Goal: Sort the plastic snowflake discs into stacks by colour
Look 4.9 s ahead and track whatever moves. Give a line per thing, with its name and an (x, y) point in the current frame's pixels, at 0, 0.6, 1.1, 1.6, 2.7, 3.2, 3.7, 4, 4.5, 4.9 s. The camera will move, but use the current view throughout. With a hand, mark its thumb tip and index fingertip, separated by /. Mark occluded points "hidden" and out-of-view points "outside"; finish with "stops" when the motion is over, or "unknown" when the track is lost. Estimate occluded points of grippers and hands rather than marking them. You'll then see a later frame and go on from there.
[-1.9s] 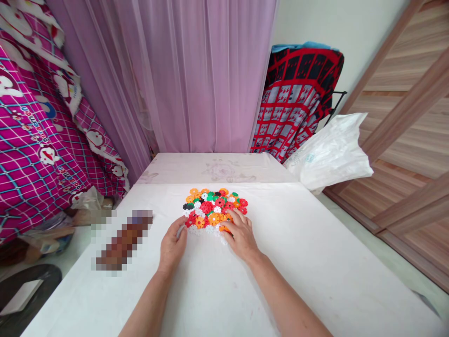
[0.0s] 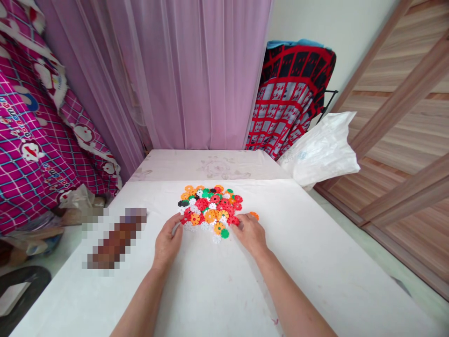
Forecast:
orange snowflake disc: (254, 216) (254, 216) (254, 216) (254, 216) (253, 218) (271, 221) (274, 221) (275, 223) (268, 224) (265, 226)
red snowflake disc: (235, 221) (250, 203) (251, 203) (260, 205) (268, 208) stops
right hand: (233, 224)/(234, 220) (255, 202)/(253, 202) (254, 202)/(252, 202) (263, 203)/(261, 204) (253, 221)/(251, 217) (272, 223)/(271, 222) (274, 224)/(271, 222) (276, 226)/(273, 225) (271, 229)/(267, 227) (267, 233)/(262, 230)

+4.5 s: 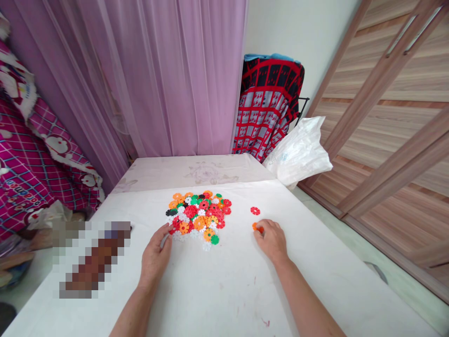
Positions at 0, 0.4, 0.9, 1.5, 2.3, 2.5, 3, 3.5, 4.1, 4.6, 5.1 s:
red snowflake disc: (227, 203) (227, 203) (227, 203) (229, 203) (256, 209) (252, 211) (246, 209) hidden hidden hidden hidden
red snowflake disc: (227, 211) (227, 211) (227, 211) (227, 211) (227, 211) (227, 211) (227, 211) (246, 200) (249, 209) stops
right hand: (259, 231)/(256, 229) (257, 236)/(251, 233) (233, 207)/(232, 204) (229, 203)/(225, 203) (255, 212)/(254, 206) (252, 214)/(248, 210) (238, 212)/(237, 208) (245, 206)/(244, 201) (250, 213)/(250, 207) (251, 210)/(249, 208) (217, 222)/(215, 217)

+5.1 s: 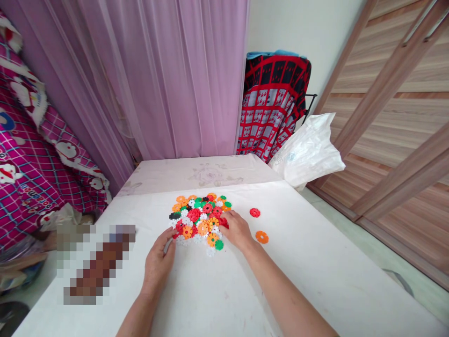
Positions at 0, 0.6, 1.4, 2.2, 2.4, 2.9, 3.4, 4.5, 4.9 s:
red snowflake disc: (224, 222) (256, 210) stops
light orange snowflake disc: hidden hidden (213, 222) (213, 222) (213, 222) (225, 220) (266, 228) (264, 232) (264, 232)
right hand: (222, 225)/(219, 220) (258, 212)/(257, 209) (262, 217)/(260, 215) (248, 229)/(245, 226) (221, 224)/(218, 222) (231, 217)/(230, 213) (273, 223)/(272, 224) (253, 228)/(248, 223) (204, 231)/(204, 222)

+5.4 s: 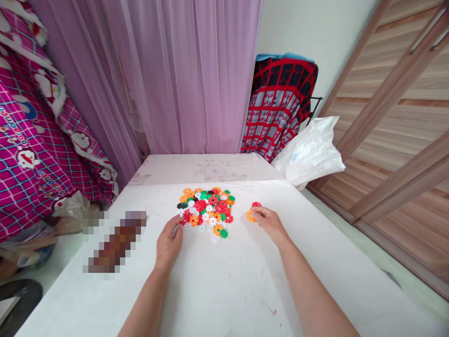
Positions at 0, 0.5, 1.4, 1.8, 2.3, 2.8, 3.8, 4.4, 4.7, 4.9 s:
orange snowflake disc: (252, 215) (268, 221) (268, 222) (268, 223) (268, 223) (268, 223) hidden hidden hidden hidden
orange snowflake disc: hidden hidden hidden (212, 221) (209, 221) (206, 222) (268, 222) stops
right hand: (251, 212)/(250, 211) (270, 215)/(267, 217) (266, 226)/(263, 217) (228, 221)/(223, 218) (214, 218)/(210, 213) (205, 225)/(206, 222) (268, 225)/(268, 216) (269, 226)/(267, 216) (244, 226)/(241, 221) (224, 238)/(221, 236)

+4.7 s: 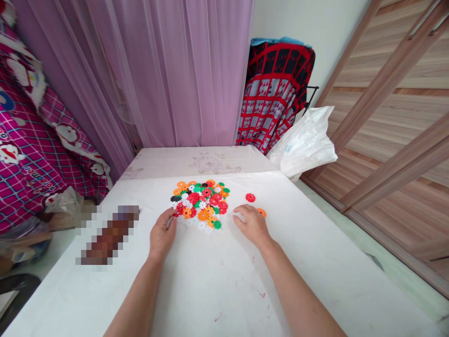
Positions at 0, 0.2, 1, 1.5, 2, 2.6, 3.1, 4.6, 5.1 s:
orange snowflake disc: (212, 221) (212, 221) (214, 221) (266, 209) (261, 212) (261, 213) (261, 213) hidden hidden
orange snowflake disc: (203, 214) (203, 214) (203, 214) (203, 214) (203, 214) (203, 214) (209, 210) (261, 214) (260, 214)
green snowflake disc: (217, 225) (217, 225) (217, 225) (217, 225) (217, 225) (217, 225) (217, 225) (217, 225) (212, 233)
right hand: (237, 217)/(234, 212) (217, 229)/(215, 227) (213, 224)/(213, 216) (263, 211)/(264, 201) (260, 214)/(259, 203) (236, 214)/(231, 211) (210, 215)/(206, 206) (260, 217)/(254, 210) (216, 234)/(216, 231)

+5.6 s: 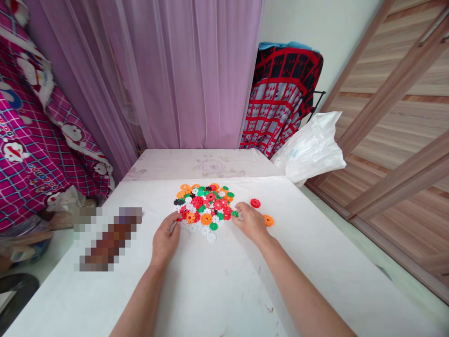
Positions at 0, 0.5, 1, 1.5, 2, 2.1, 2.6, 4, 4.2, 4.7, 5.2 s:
green snowflake disc: (235, 213) (240, 196) (231, 192) (240, 197) (240, 197) (240, 197) (240, 197) hidden hidden hidden hidden
green snowflake disc: hidden hidden hidden (230, 195) (230, 195) (230, 195) (236, 189) (239, 196) stops
green snowflake disc: hidden (225, 188) (225, 188) (225, 188) (225, 188) (225, 188) (225, 188) (225, 188) (225, 188) (225, 187) (241, 193)
right hand: (235, 217)/(234, 210) (237, 198)/(235, 193) (233, 196)/(231, 192) (242, 199)/(239, 197) (240, 199)/(237, 195) (236, 198)/(234, 193) (237, 193)/(235, 189) (241, 199)/(236, 195) (234, 192)/(227, 188) (228, 191)/(224, 188) (243, 197)/(238, 192)

